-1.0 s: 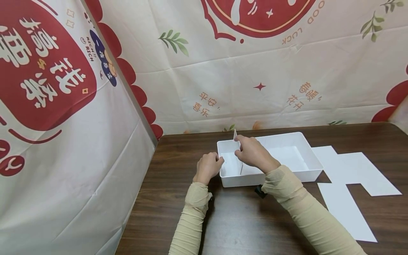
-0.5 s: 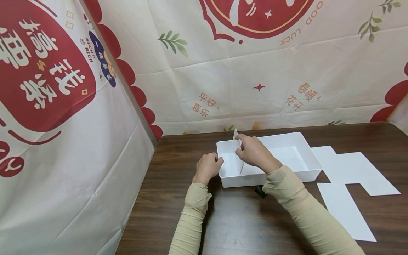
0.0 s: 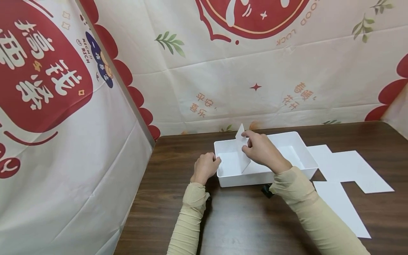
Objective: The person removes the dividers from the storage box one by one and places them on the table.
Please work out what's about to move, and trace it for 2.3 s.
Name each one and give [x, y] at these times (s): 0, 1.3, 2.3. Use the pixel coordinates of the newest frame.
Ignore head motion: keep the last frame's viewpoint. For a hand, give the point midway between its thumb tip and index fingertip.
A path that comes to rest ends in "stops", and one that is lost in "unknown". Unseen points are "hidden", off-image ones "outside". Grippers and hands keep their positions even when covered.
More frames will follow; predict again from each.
white plastic divider: [243, 149] [287, 147] hidden
right hand: [250, 141] [298, 141] unknown

